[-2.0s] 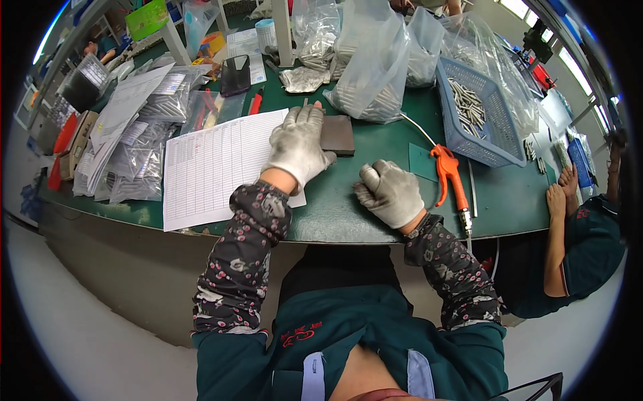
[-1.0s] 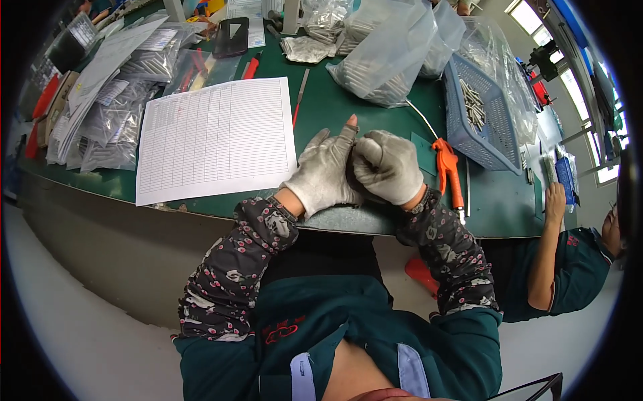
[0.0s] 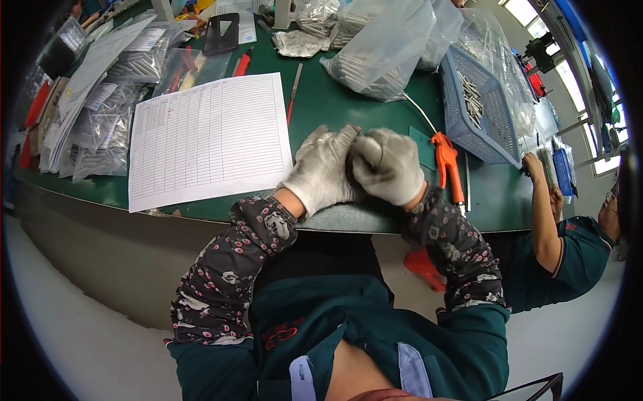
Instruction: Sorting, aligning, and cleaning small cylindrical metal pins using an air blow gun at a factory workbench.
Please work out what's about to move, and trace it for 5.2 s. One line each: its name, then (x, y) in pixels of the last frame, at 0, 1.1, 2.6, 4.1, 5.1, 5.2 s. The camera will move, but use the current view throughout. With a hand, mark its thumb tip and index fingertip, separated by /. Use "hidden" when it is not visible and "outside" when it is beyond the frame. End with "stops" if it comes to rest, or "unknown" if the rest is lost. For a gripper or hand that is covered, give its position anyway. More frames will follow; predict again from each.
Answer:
dark brown sanding block: (358, 178) (366, 179) (351, 154) (355, 160) (350, 152) (349, 151)
left hand: (362, 188)/(351, 127) (363, 188)/(356, 134) (344, 176)/(354, 124) (382, 127)/(379, 118) (345, 114)/(340, 105) (349, 152)/(342, 107)
right hand: (360, 151)/(361, 148) (357, 147)/(366, 145) (410, 126)/(407, 132) (409, 127)/(406, 132) (415, 132)/(412, 136) (414, 129)/(412, 135)

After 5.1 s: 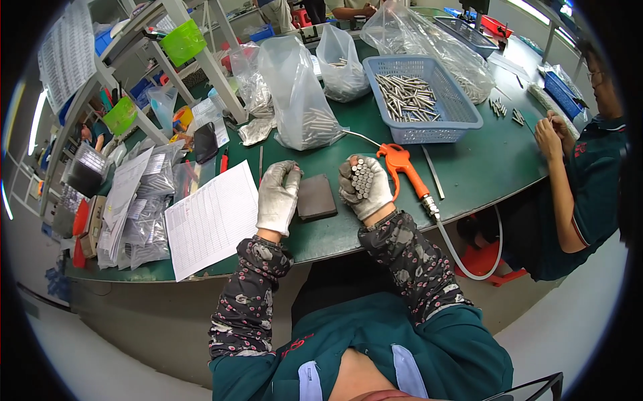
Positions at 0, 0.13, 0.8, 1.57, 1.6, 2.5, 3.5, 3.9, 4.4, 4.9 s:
bundle of metal pins: (361, 179) (360, 177) (338, 174) (280, 68) (280, 72) hidden hidden hidden hidden hidden
translucent plastic bag of pins: (298, 100) (298, 100) (298, 100) (302, 111) (302, 113) (304, 113) (300, 106) stops
left hand: (297, 171)/(294, 166) (315, 198)/(296, 167) (332, 216)/(296, 162) (268, 112)/(290, 96) (269, 112)/(290, 99) (268, 104)/(279, 96) (310, 213)/(306, 187) (309, 219)/(310, 191) (312, 221)/(315, 192) (314, 223)/(319, 195)
right hand: (360, 156)/(356, 162) (357, 155)/(355, 161) (330, 150)/(328, 153) (273, 47)/(272, 52) (277, 53)/(277, 57) (326, 103)/(321, 92) (395, 108)/(402, 88) (393, 123)/(406, 94) (399, 115)/(407, 95) (397, 107)/(408, 96)

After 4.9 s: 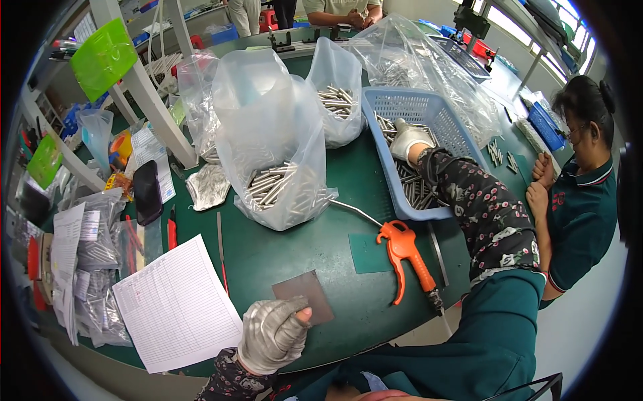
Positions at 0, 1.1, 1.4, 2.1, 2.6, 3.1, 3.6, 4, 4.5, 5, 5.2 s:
dark brown sanding block: (303, 298) (207, 261) (227, 251) stops
handful of loose metal pins: (397, 128) (330, 220) (307, 269) (332, 286) (328, 298) (333, 291) (324, 290) stops
left hand: (303, 320)/(315, 305) (290, 274)/(251, 237) (329, 298)/(278, 243) (335, 312)/(323, 255) (330, 323)/(334, 285) (337, 318)/(344, 280) (336, 328)/(344, 311) (324, 324)/(328, 310) (323, 322)/(327, 305) (324, 316)/(316, 299) (315, 323)/(312, 304)
right hand: (387, 145)/(398, 130) (330, 245)/(313, 207) (316, 267)/(313, 254) (362, 288)/(351, 260) (363, 316)/(351, 303) (355, 310)/(365, 301) (373, 305)/(373, 300) (364, 311)/(356, 305) (359, 316)/(355, 307) (352, 321)/(349, 305) (342, 325)/(332, 311)

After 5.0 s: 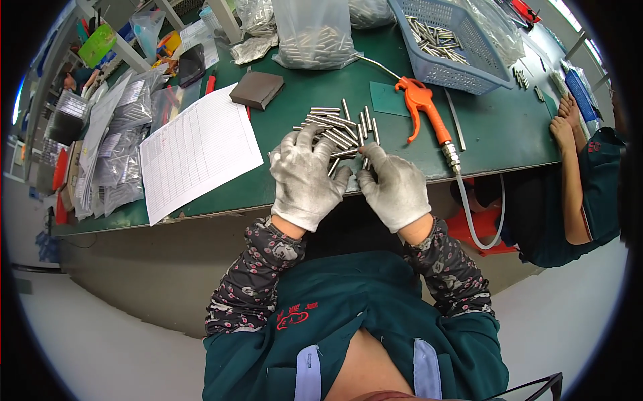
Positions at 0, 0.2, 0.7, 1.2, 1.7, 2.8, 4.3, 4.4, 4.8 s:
handful of loose metal pins: (341, 135) (338, 136) (336, 136) (337, 136) (343, 140) (338, 138) (336, 148) stops
left hand: (338, 167)/(332, 142) (328, 175)/(328, 149) (311, 172)/(318, 158) (317, 172)/(316, 158) (343, 174)/(333, 164) (319, 183)/(321, 147) (313, 195)/(312, 153) (312, 196)/(309, 156) (282, 179)/(291, 162)
right hand: (365, 172)/(363, 152) (354, 175)/(346, 157) (353, 172)/(346, 155) (369, 172)/(360, 161) (362, 197)/(367, 147) (351, 191)/(350, 155) (357, 200)/(364, 148) (357, 198)/(365, 150) (361, 189)/(366, 154)

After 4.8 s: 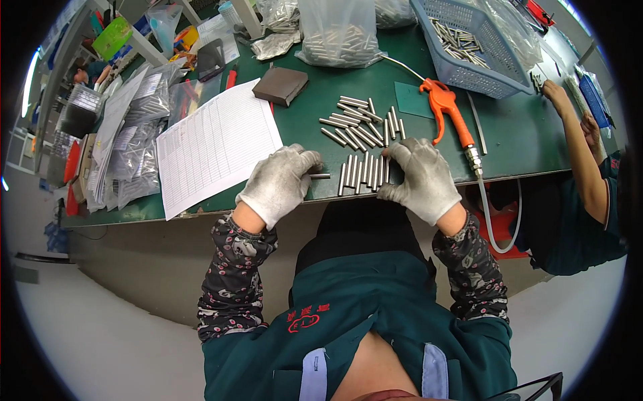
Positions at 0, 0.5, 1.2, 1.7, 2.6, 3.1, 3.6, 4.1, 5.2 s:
handful of loose metal pins: (363, 148) (360, 149) (359, 149) (362, 148) (360, 150) (360, 150) (359, 149) (363, 151) (359, 161)
left hand: (303, 178)/(313, 162) (348, 195)/(345, 153) (346, 197)/(347, 149) unknown
right hand: (383, 192)/(389, 157) (370, 199)/(377, 153) (404, 141)/(403, 124) (422, 125)/(414, 108) (414, 121)/(396, 111) (417, 123)/(405, 120) (399, 114)/(403, 105) (415, 123)/(410, 117) (395, 166)/(406, 147)

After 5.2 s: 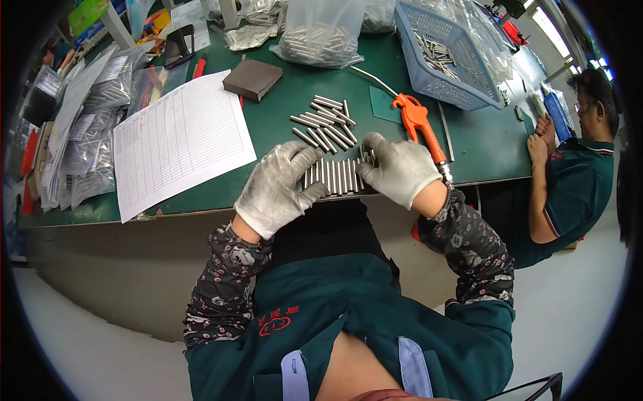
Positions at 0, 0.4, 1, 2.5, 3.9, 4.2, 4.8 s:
handful of loose metal pins: (331, 162) (335, 166) (334, 164) (340, 168) (340, 170) (340, 172) (336, 174)
left hand: (315, 192)/(319, 155) (316, 192)/(319, 156) (315, 192)/(319, 156) (319, 189)/(319, 157) (305, 139)/(326, 123) (320, 140)/(331, 137) (265, 176)/(289, 170)
right hand: (366, 169)/(376, 150) (365, 197)/(371, 157) (348, 136)/(353, 128) (388, 169)/(379, 154) (326, 140)/(335, 129) (371, 137)/(372, 131) (388, 186)/(393, 169)

